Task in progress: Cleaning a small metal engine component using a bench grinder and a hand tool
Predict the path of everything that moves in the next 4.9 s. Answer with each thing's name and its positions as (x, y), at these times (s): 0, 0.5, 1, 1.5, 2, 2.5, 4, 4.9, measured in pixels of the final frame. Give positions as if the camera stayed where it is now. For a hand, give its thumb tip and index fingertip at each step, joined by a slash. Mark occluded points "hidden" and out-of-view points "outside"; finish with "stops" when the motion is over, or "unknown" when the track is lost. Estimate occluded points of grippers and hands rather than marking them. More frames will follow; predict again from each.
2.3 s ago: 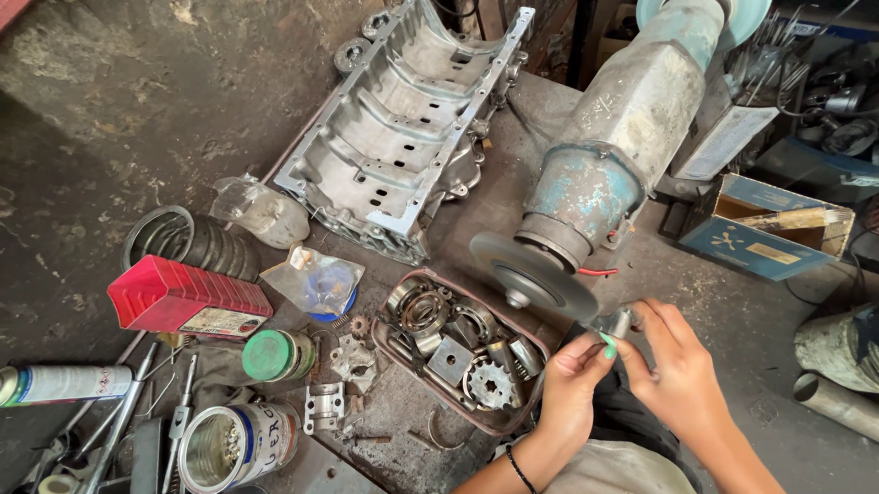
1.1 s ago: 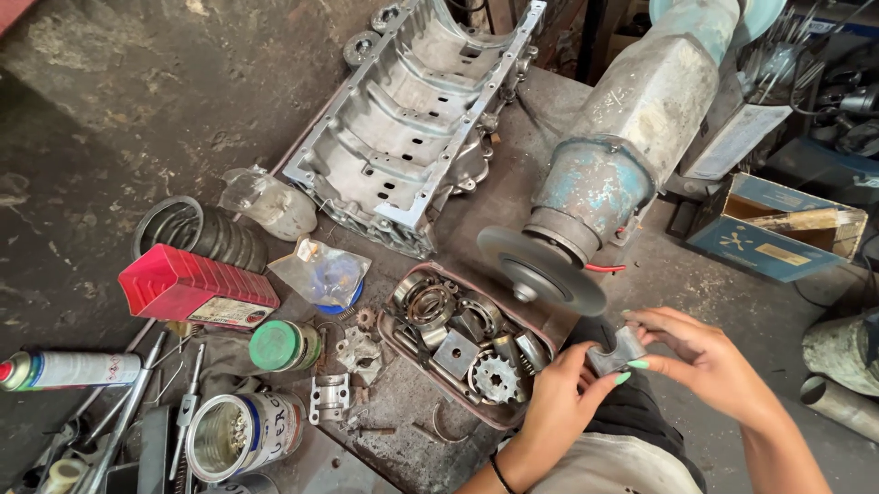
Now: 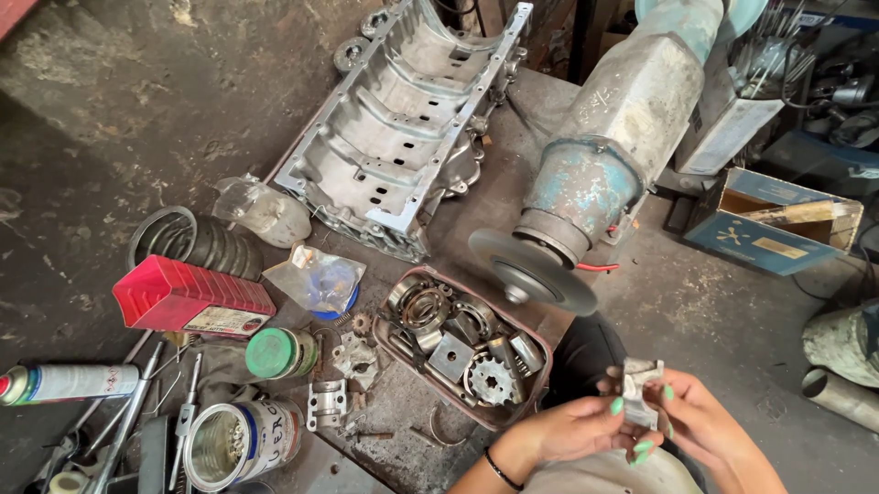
small aluminium bearing cap: (640, 392) (628, 350) (609, 333) (600, 326) (598, 323) (597, 324) (615, 335) (626, 321)
left hand: (622, 415)/(651, 420) (624, 376)/(614, 346) (606, 355)/(604, 335) (597, 347)/(604, 337) (596, 343)/(604, 337) (596, 345)/(603, 339) (624, 380)/(616, 331) (632, 440)/(634, 409)
right hand: (654, 392)/(617, 377) (636, 359)/(646, 332) (620, 342)/(632, 318) (618, 336)/(635, 313) (613, 328)/(646, 328) (612, 330)/(645, 330) (624, 356)/(636, 329) (651, 323)/(641, 310)

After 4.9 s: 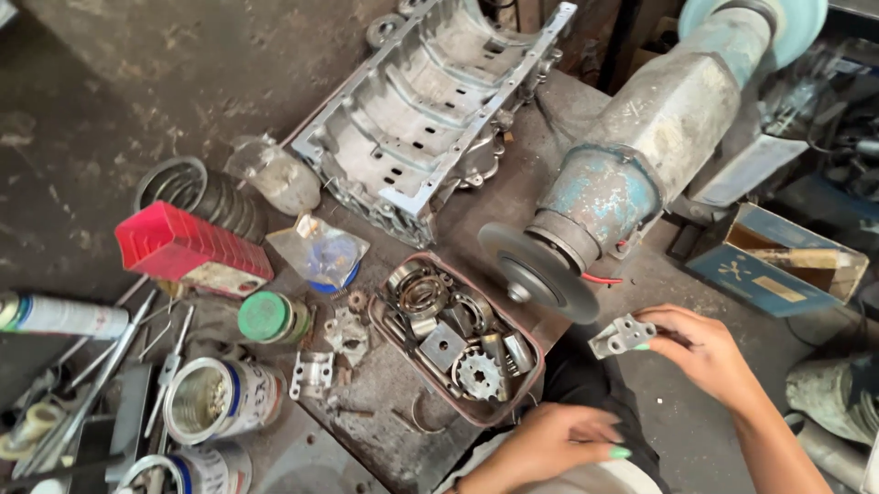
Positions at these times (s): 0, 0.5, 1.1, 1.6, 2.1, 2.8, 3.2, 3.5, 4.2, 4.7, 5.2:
small aluminium bearing cap: (622, 336) (603, 318) (606, 325) (599, 328) (586, 330) (594, 329) (636, 359) (626, 352) (605, 335) (609, 342) (603, 337)
left hand: (613, 453)/(618, 423) (581, 415)/(575, 395) (638, 351)/(620, 333) (626, 330)/(623, 322) (614, 331)/(621, 331) (624, 334)/(621, 324) (659, 390)/(593, 347) (638, 376)/(621, 359) (587, 351)/(608, 351) (597, 355)/(597, 340) (598, 350)/(592, 332)
right hand: (646, 341)/(639, 327) (624, 324)/(619, 309) (626, 327)/(623, 318) (623, 329)/(618, 320) (609, 336)/(608, 326) (619, 336)/(619, 328) (670, 351)/(660, 345) (645, 351)/(643, 334) (624, 336)/(638, 334) (634, 341)/(629, 327) (623, 332)/(629, 322)

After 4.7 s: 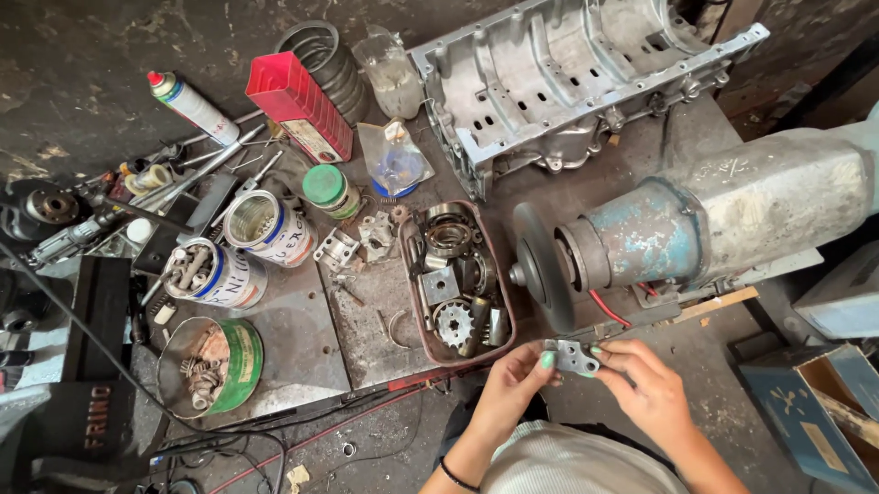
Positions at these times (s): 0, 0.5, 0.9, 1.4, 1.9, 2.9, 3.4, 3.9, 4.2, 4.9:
small aluminium bearing cap: (570, 358) (568, 351) (566, 353) (575, 398) (488, 325) (476, 304) (460, 305) stops
long dark steel bolt: (350, 294) (350, 294) (350, 294) (350, 294) (350, 294) (350, 294) (350, 294) (347, 286) (348, 291) (317, 305)
short steel bolt: hidden hidden hidden hidden hidden hidden (322, 270) (290, 296) (286, 302) (298, 316)
left hand: (550, 359)/(562, 351) (553, 356)/(561, 342) (551, 356)/(557, 339) (555, 417)/(554, 376) (468, 312)/(460, 334) (379, 328)/(389, 309) (313, 282)/(320, 270) (296, 317)/(299, 295) (293, 322)/(297, 300) (305, 325)/(300, 315)
right hand: (595, 374)/(599, 360) (592, 361)/(603, 356) (588, 365)/(596, 357) (611, 406)/(618, 390) (526, 412)/(530, 402) (478, 321)/(495, 297) (463, 329)/(473, 320) (359, 296)/(358, 275) (349, 292)/(359, 288) (314, 313)/(309, 283)

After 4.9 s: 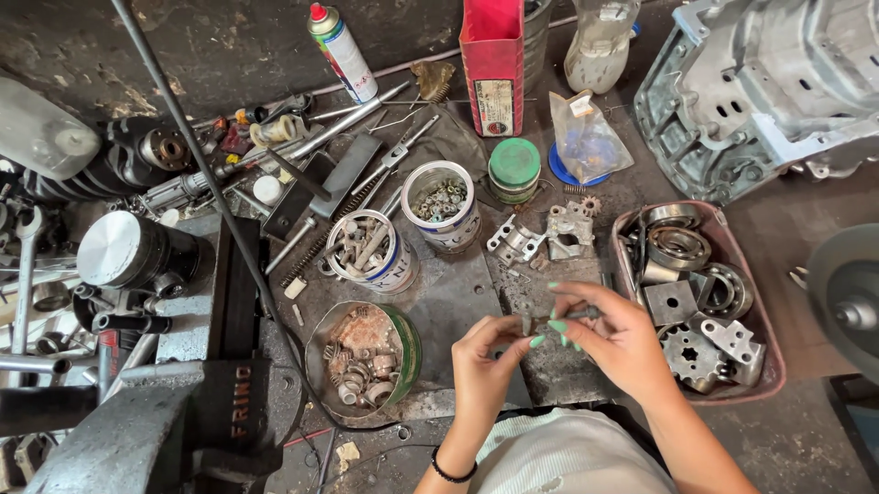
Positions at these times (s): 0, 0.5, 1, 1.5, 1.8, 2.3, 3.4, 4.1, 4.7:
long dark steel bolt: (566, 320) (557, 327) (569, 337) (594, 357) (605, 364) (585, 362) (612, 373) (722, 424) (864, 436)
short steel bolt: (526, 327) (530, 340) (540, 348) (560, 362) (571, 368) (323, 258) hidden hidden hidden
left hand: (537, 339)/(527, 325) (534, 345)/(530, 332) (539, 352)/(535, 341) (544, 353)/(560, 350) (553, 363)/(567, 357) (305, 268)/(310, 260) (592, 391)/(594, 379) (708, 425)/(694, 405) (846, 481)/(807, 449)
right hand: (557, 328)/(551, 291) (570, 315)/(560, 307) (581, 332)/(574, 325) (622, 356)/(614, 340) (637, 369)/(632, 350) (592, 344)/(578, 320) (624, 383)/(625, 352) (752, 448)/(732, 406) outside

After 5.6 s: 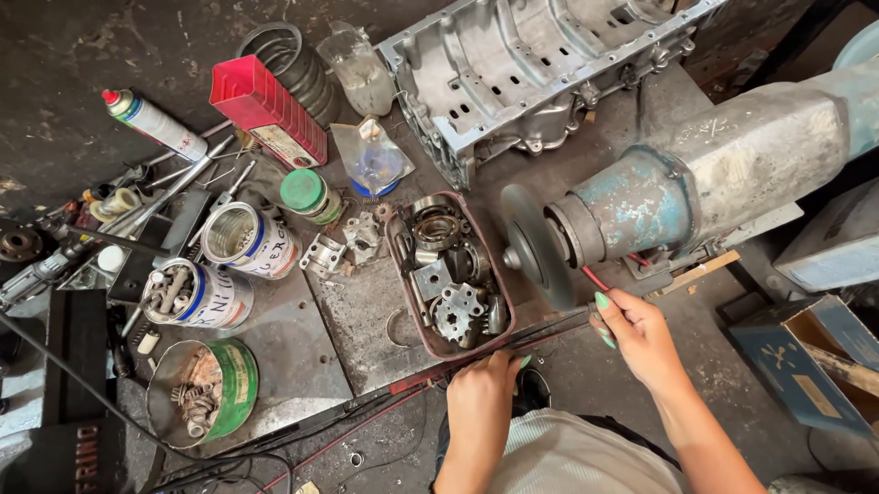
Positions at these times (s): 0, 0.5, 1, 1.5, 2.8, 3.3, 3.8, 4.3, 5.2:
long dark steel bolt: (574, 324) (572, 321) (627, 308) (697, 430) (571, 319) (579, 320) (570, 318) (569, 322) (577, 323)
left hand: (522, 362)/(504, 369) (516, 362)/(498, 370) (538, 377)/(515, 382) (630, 427)/(643, 401) (547, 359)/(522, 362) (530, 361)/(504, 368) (526, 361)/(503, 371) (530, 363)/(510, 375) (558, 347)/(535, 351)
right hand: (601, 300)/(608, 326) (604, 297)/(611, 325) (668, 304)/(661, 336) (769, 404)/(728, 414) (603, 290)/(623, 320) (613, 286)/(633, 320) (601, 289)/(612, 324) (599, 290)/(610, 320) (609, 305)/(602, 311)

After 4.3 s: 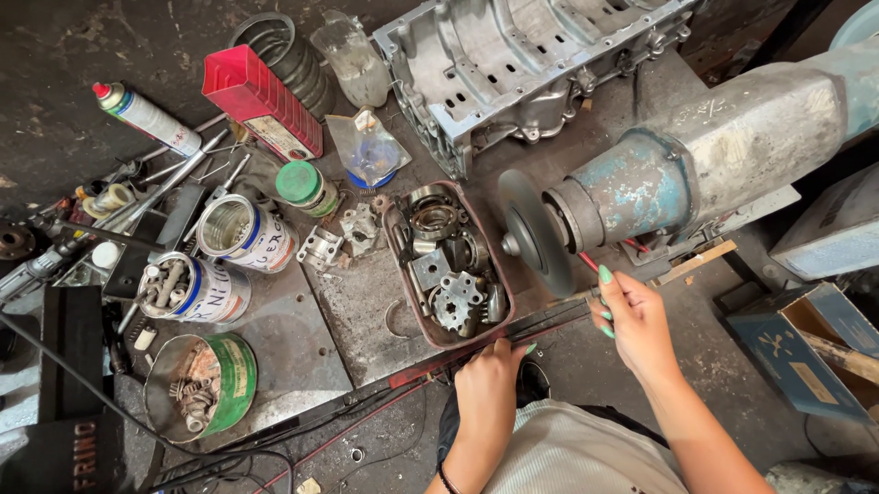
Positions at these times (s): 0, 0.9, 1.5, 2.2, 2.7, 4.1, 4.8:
long dark steel bolt: (570, 307) (579, 308) (573, 310) (581, 310) (611, 292) (595, 334) (591, 340)
left hand: (532, 351)/(511, 362) (559, 332)/(537, 337) (534, 334)/(509, 348) (535, 341)/(506, 355) (537, 339)/(508, 349) (585, 374)/(583, 358) (576, 354)/(565, 338)
right hand: (601, 273)/(612, 304) (610, 290)/(603, 297) (601, 281)/(603, 312) (619, 275)/(634, 305) (645, 284)/(628, 293) (628, 324)/(620, 324) (613, 351)/(605, 326)

